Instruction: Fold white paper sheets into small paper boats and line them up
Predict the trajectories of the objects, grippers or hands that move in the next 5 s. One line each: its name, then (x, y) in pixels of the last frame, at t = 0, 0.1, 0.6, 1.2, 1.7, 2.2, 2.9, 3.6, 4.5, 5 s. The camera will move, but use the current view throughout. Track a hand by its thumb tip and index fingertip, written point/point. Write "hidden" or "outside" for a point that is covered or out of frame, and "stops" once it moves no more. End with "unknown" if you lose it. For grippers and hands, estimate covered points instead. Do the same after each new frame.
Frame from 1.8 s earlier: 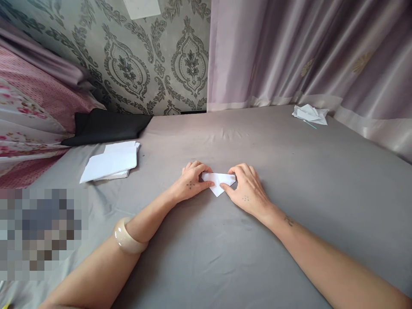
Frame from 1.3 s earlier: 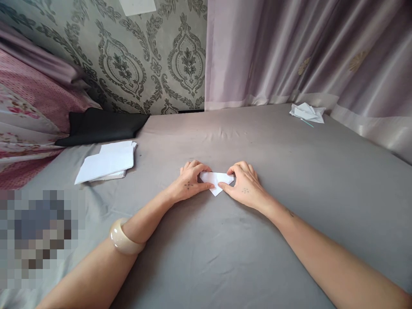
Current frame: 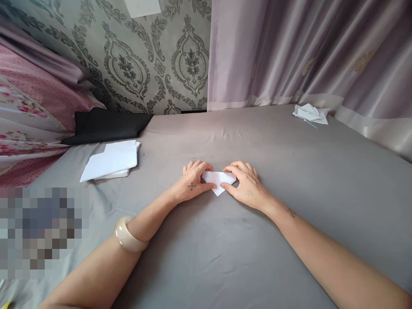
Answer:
left hand: (218, 186)/(213, 175) (218, 186)/(213, 175) (217, 186)/(214, 174) (218, 186)/(214, 172) (217, 186)/(217, 170) (214, 181)/(215, 173) (217, 179)/(216, 180) (209, 178)/(211, 181) (201, 199)/(205, 195) (202, 197)/(206, 196)
right hand: (224, 183)/(223, 174) (224, 183)/(223, 175) (224, 183)/(224, 174) (224, 183)/(223, 175) (224, 184)/(223, 175) (225, 180)/(221, 174) (223, 179)/(219, 180) (234, 181)/(229, 185) (214, 195)/(218, 180) (215, 193)/(217, 181)

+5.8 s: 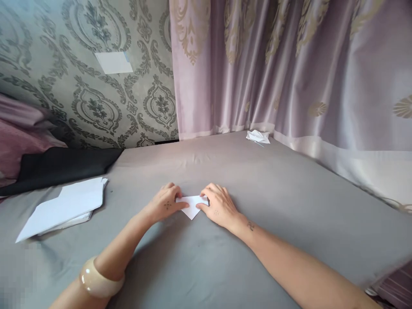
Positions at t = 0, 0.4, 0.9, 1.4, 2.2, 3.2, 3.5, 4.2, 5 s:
small folded white paper: (192, 205) (191, 204) (192, 206) (193, 195) (193, 193) (191, 197) stops
left hand: (187, 202)/(181, 200) (186, 204)/(184, 198) (189, 202)/(185, 203) (186, 195)/(187, 194) (184, 196)/(185, 197) (182, 202)/(179, 206) (179, 200)/(176, 206) (180, 199)/(173, 206) (179, 199)/(176, 196)
right hand: (198, 204)/(200, 198) (199, 203)/(191, 193) (198, 202)/(195, 188) (204, 193)/(200, 196) (204, 191)/(199, 195) (202, 200)/(203, 206) (201, 196)/(203, 202) (201, 196)/(207, 204) (203, 196)/(208, 198)

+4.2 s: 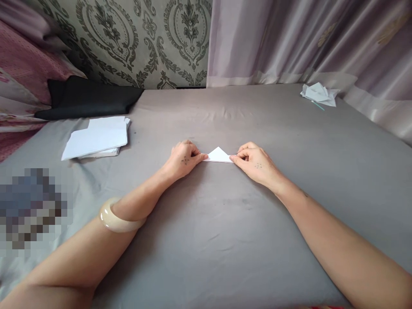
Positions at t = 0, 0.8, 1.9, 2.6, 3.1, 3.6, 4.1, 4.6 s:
small folded white paper: (218, 156) (218, 156) (218, 155) (221, 157) (216, 140) (234, 159) (231, 166) (229, 155)
left hand: (207, 156)/(199, 162) (205, 156)/(202, 152) (179, 159)/(194, 162) (212, 160)/(213, 162) (204, 146)/(205, 150) (224, 163)/(223, 169) (227, 157)/(228, 161) (226, 152)/(231, 152)
right hand: (231, 157)/(237, 167) (234, 158)/(239, 161) (233, 166)/(231, 172) (255, 156)/(243, 157) (242, 157)/(236, 149) (232, 154)/(230, 159) (229, 166)/(226, 157) (239, 162)/(233, 155)

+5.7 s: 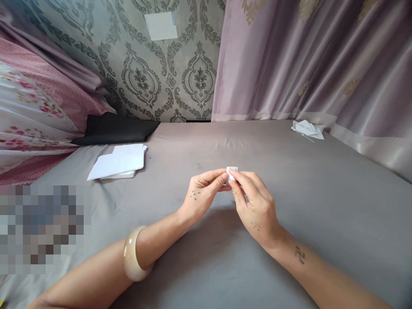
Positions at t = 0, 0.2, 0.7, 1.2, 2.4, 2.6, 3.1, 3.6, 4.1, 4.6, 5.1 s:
small folded white paper: (231, 176) (232, 176) (230, 177) (231, 184) (232, 176) (230, 182) (231, 192) (232, 194) (223, 194) (230, 194) (230, 199)
left hand: (229, 176)/(235, 169) (229, 176)/(235, 169) (231, 176)/(239, 171) (232, 176)/(238, 172) (233, 172)/(235, 177) (231, 170)/(229, 181) (230, 169)/(232, 182) (236, 179)/(238, 179) (226, 169)/(228, 175) (227, 172)/(231, 179) (229, 178)/(229, 184)
right hand: (236, 184)/(228, 171) (236, 182)/(228, 172) (234, 178)/(228, 174) (233, 174)/(229, 174) (237, 181)/(230, 181) (233, 185)/(225, 182) (235, 181)/(231, 185) (236, 177)/(230, 180) (226, 184)/(225, 193) (233, 178)/(228, 177) (231, 181)/(230, 181)

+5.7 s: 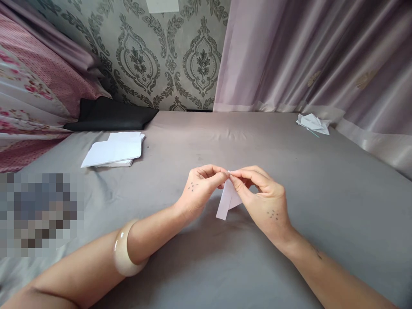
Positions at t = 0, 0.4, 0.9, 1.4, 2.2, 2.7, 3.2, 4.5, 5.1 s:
small folded white paper: (228, 197) (222, 193) (221, 195) (231, 192) (232, 197) (233, 198) (224, 186) (241, 180) (239, 180)
left hand: (229, 174)/(230, 179) (228, 169)/(229, 175) (228, 169)/(226, 175) (232, 169)/(234, 175) (235, 174)/(234, 178) (235, 175)/(234, 179) (223, 169)/(222, 172) (233, 172)/(237, 172) (232, 173)/(238, 172)
right hand: (236, 178)/(229, 178) (239, 185)/(224, 170) (236, 188)/(222, 181) (234, 174)/(224, 177) (233, 179)/(230, 182) (232, 177)/(231, 181) (240, 188)/(226, 170) (247, 175)/(241, 181) (246, 182)/(242, 182)

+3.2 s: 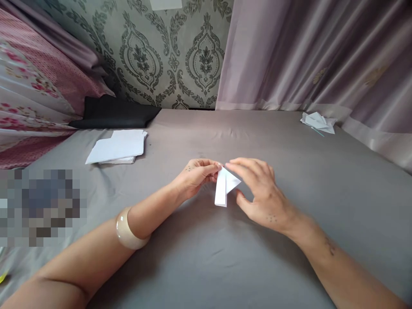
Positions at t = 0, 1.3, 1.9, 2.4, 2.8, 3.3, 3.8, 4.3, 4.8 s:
small folded white paper: (225, 184) (242, 178) (240, 178) (240, 180) (241, 185) (241, 184) (238, 186) (237, 192) (234, 192)
left hand: (224, 166)/(224, 170) (235, 169)/(238, 170) (234, 171)/(239, 170) (234, 172)/(240, 172) (236, 174)/(242, 175) (237, 173)/(242, 175) (233, 169)/(238, 173) (233, 169)/(237, 176) (230, 175)/(236, 175)
right hand: (241, 186)/(227, 168) (248, 173)/(243, 179) (248, 180)/(243, 179) (245, 178)/(242, 178) (246, 177)/(242, 176) (250, 178)/(238, 175) (249, 183)/(234, 175) (248, 183)/(235, 179) (244, 184)/(233, 180)

